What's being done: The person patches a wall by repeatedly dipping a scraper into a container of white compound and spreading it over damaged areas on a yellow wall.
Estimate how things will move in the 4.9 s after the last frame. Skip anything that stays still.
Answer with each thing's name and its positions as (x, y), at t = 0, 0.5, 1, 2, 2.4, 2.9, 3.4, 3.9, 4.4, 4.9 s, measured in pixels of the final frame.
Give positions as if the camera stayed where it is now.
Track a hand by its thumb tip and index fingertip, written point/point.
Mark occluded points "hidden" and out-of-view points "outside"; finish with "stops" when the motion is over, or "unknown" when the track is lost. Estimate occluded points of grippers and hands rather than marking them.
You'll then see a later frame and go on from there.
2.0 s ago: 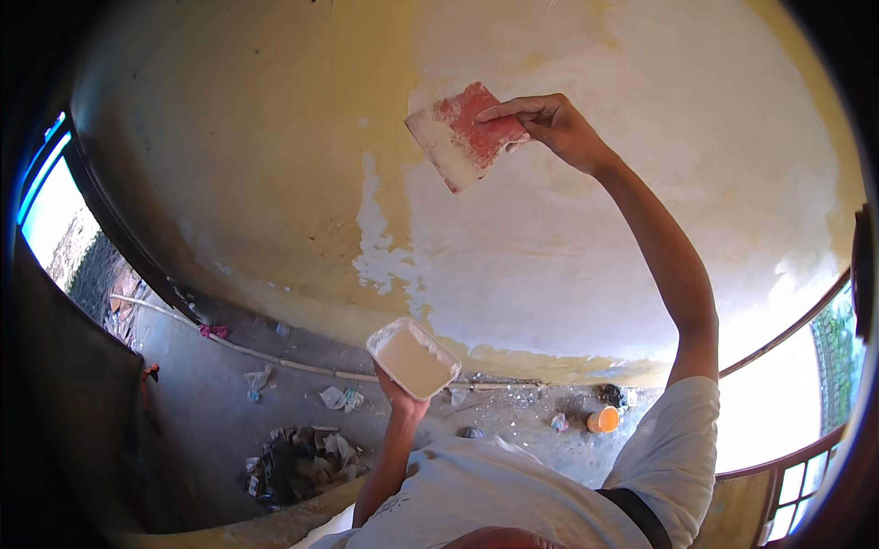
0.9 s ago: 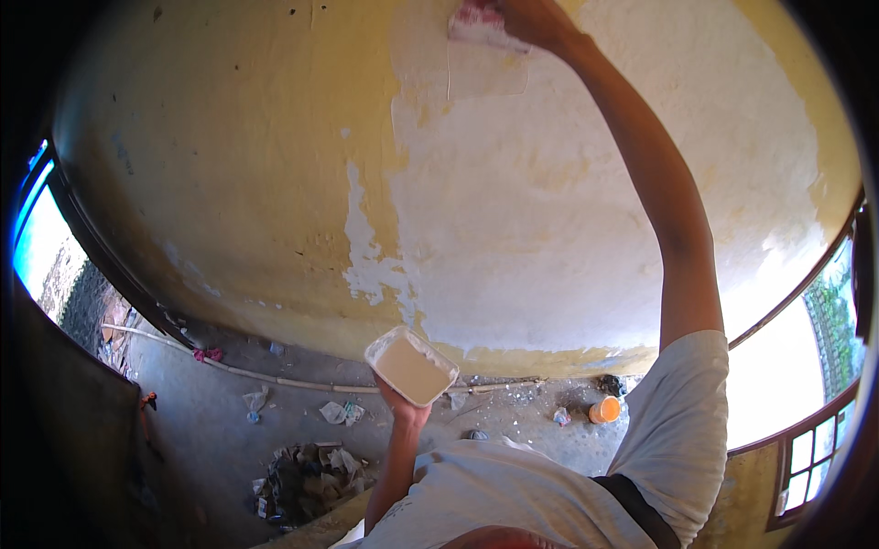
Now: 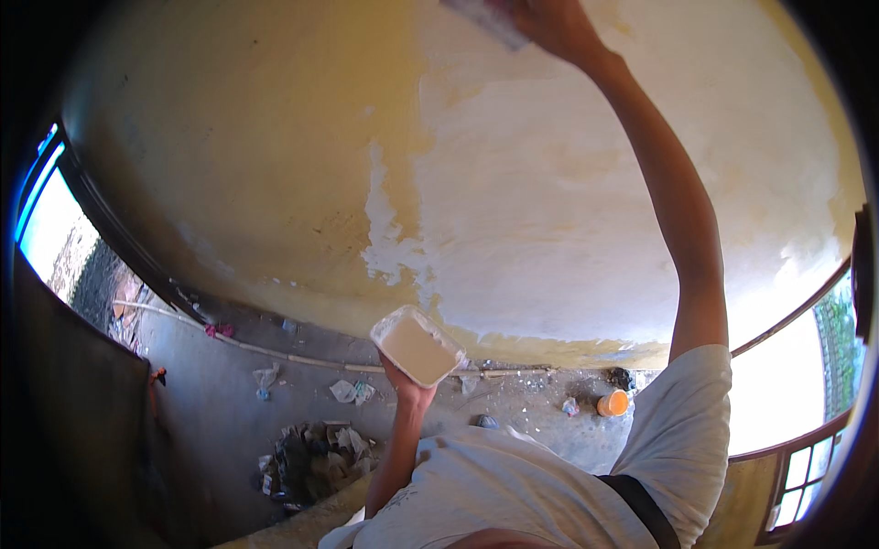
red plastic scraper: (489, 16) (431, 318) (461, 238) (451, 42) (465, 28) (425, 256) (452, 230) (442, 134) (443, 143) (438, 86)
white rectangular plastic tub of compound: (418, 347) (427, 330) (450, 274) (431, 250) (430, 264) (426, 278) (434, 254) (421, 278) (406, 293) (407, 305)
left hand: (379, 347)/(405, 323) (387, 325)/(415, 299) (398, 274)/(428, 245) (387, 255)/(414, 229) (385, 267)/(415, 244) (382, 278)/(410, 255) (388, 260)/(418, 231) (377, 284)/(403, 260) (364, 296)/(390, 274) (367, 309)/(393, 288)
right hand: outside (437, 315)/(441, 299) (473, 226)/(475, 212) (470, 46)/(457, 37) (482, 28)/(477, 25) (434, 261)/(437, 247) (468, 237)/(473, 221) (460, 136)/(446, 129) (454, 144)/(451, 138) (451, 84)/(455, 81)

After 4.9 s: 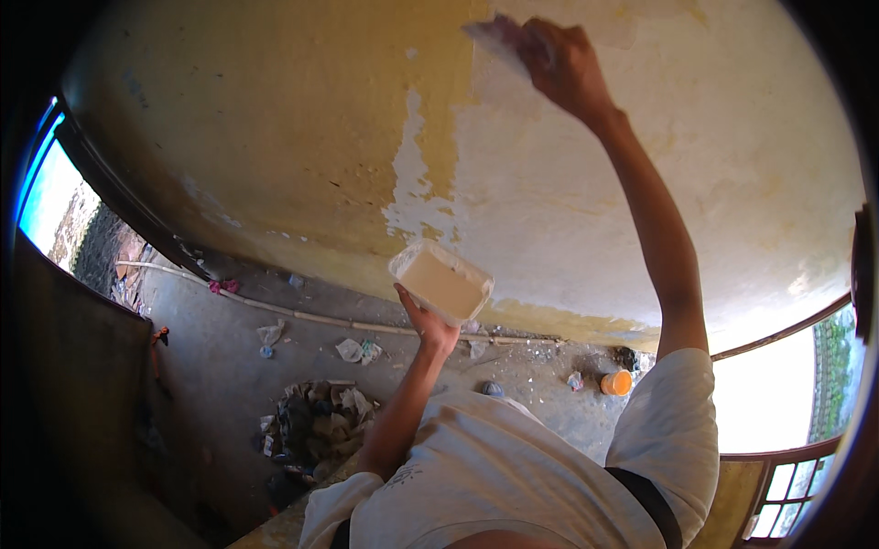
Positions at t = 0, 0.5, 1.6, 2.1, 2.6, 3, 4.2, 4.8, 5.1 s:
red plastic scraper: (504, 44) outside (516, 297) (555, 305) (531, 277) (473, 251) (462, 251) (468, 253) (478, 227)
white rectangular plastic tub of compound: (441, 283) (441, 282) (489, 311) (527, 310) (505, 289) (446, 262) (448, 246) (448, 247) (454, 218)
left hand: (397, 287)/(425, 263) (397, 284)/(426, 260) (452, 297)/(484, 282) (494, 293)/(526, 284) (478, 261)/(510, 264) (420, 232)/(458, 237) (428, 214)/(476, 231) (427, 216)/(471, 230) (419, 196)/(472, 194)
right hand: (519, 44)/(526, 41) outside (524, 302)/(532, 304) (561, 304)/(567, 310) (534, 281)/(540, 289) (476, 255)/(487, 256) (467, 269)/(456, 248) (472, 274)/(467, 247) (495, 252)/(483, 223)

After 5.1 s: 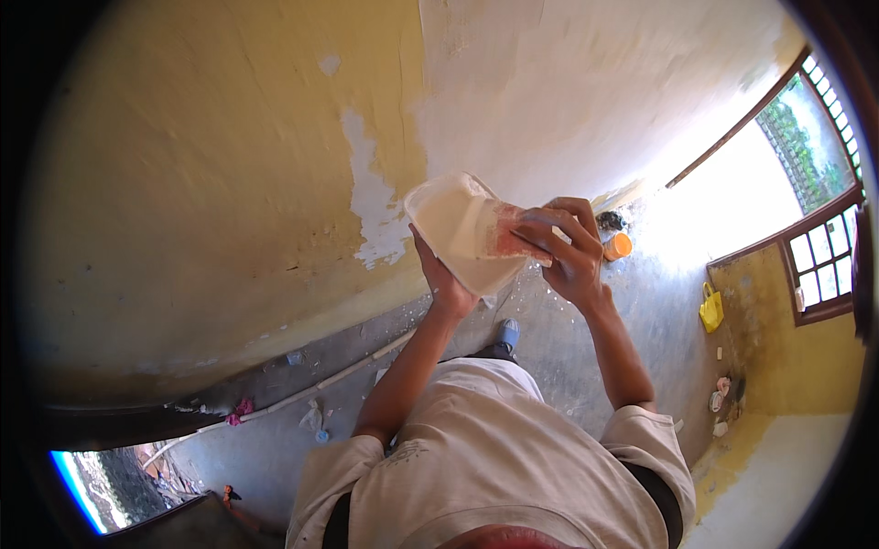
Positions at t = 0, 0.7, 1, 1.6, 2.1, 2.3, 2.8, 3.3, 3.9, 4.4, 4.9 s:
red plastic scraper: (504, 231) outside (511, 2) outside (496, 36) outside (465, 53) (502, 59) outside (441, 49) (478, 101)
white rectangular plastic tub of compound: (466, 233) (476, 214) (472, 217) (466, 229) (456, 235) (457, 236) (457, 233) (459, 235) (455, 236) stops
left hand: (411, 234)/(462, 193) (423, 219)/(456, 190) (418, 222)/(452, 193) (414, 230)/(453, 204) (406, 238)/(441, 213) (406, 237)/(443, 212) (408, 232)/(445, 210) (407, 231)/(444, 207) (408, 234)/(443, 212) (402, 234)/(440, 210) (400, 233)/(438, 208)
right hand: (532, 243)/(517, 226) outside (540, 8)/outside outside (518, 30)/(521, 25) outside (488, 46)/(483, 24) (517, 64)/(506, 53) outside (472, 28)/(442, 30) (494, 99)/(486, 91)

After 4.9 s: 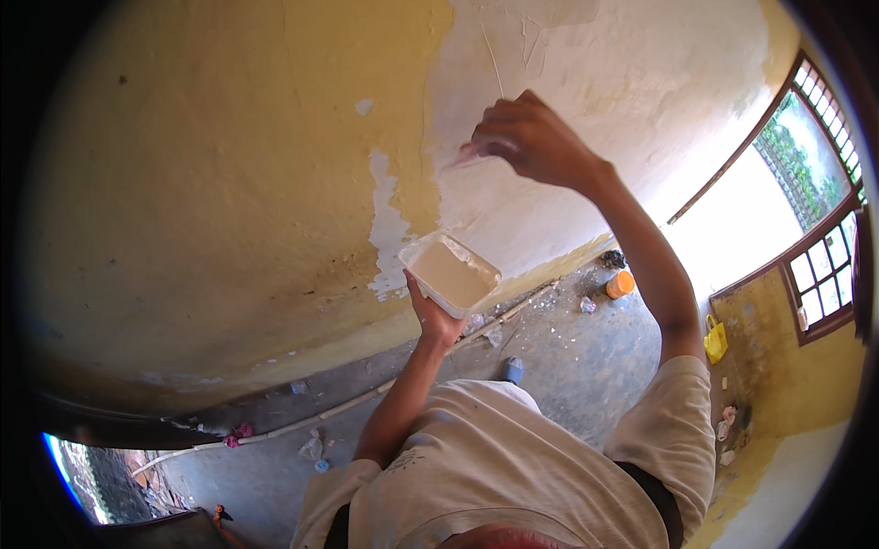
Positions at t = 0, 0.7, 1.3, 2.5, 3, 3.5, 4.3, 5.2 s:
red plastic scraper: (474, 154) (499, 127) (482, 26) outside (475, 11) outside (581, 299) (574, 303)
white rectangular plastic tub of compound: (450, 274) (449, 276) (453, 276) (507, 289) (509, 288) (520, 301) (555, 321) (541, 318)
left hand: (405, 270)/(440, 249) (407, 272)/(437, 252) (412, 272)/(440, 253) (480, 309)/(484, 276) (478, 308)/(487, 271) (490, 321)/(498, 284) (508, 312)/(545, 279) (499, 312)/(533, 286)
right hand: (488, 151)/(480, 145) (503, 123)/(498, 113) (504, 9)/outside outside outside outside (595, 292)/(592, 298) (591, 304)/(584, 307)

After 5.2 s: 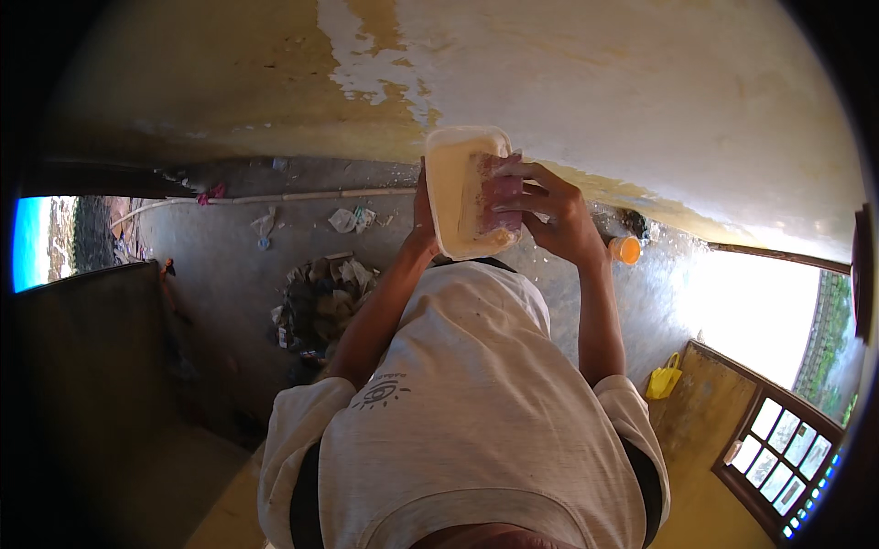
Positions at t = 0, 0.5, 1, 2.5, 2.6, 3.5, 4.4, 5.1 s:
white rectangular plastic tub of compound: (471, 192) (474, 190) (478, 186) (494, 82) (493, 82) (460, 118) (434, 133) (452, 144)
left hand: (427, 158)/(483, 154) (434, 158)/(484, 155) (439, 152)/(492, 148) (423, 71)/(477, 47) (421, 72)/(475, 47) (393, 108)/(444, 82) (369, 132)/(415, 95) (384, 143)/(431, 106)

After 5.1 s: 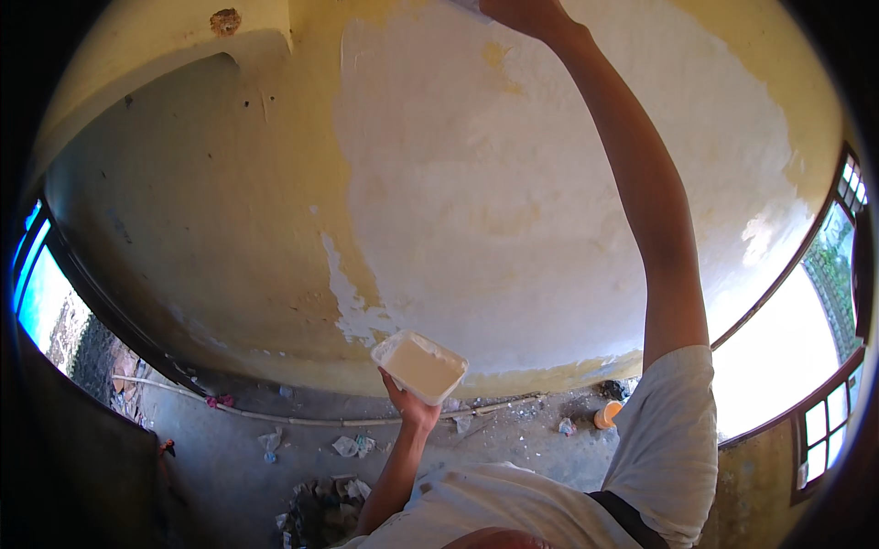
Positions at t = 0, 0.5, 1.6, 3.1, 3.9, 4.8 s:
red plastic scraper: (467, 4) (464, 53) (426, 165) (517, 413) (509, 407) hidden
white rectangular plastic tub of compound: (420, 368) (423, 371) (416, 384) hidden (480, 418) (401, 381)
left hand: (380, 370)/(405, 346) (389, 369)/(415, 346) (375, 390)/(401, 365) unknown
right hand: outside (499, 44)/(498, 37) (449, 156)/(446, 148) (530, 418)/(529, 409) (533, 410)/(527, 403) outside

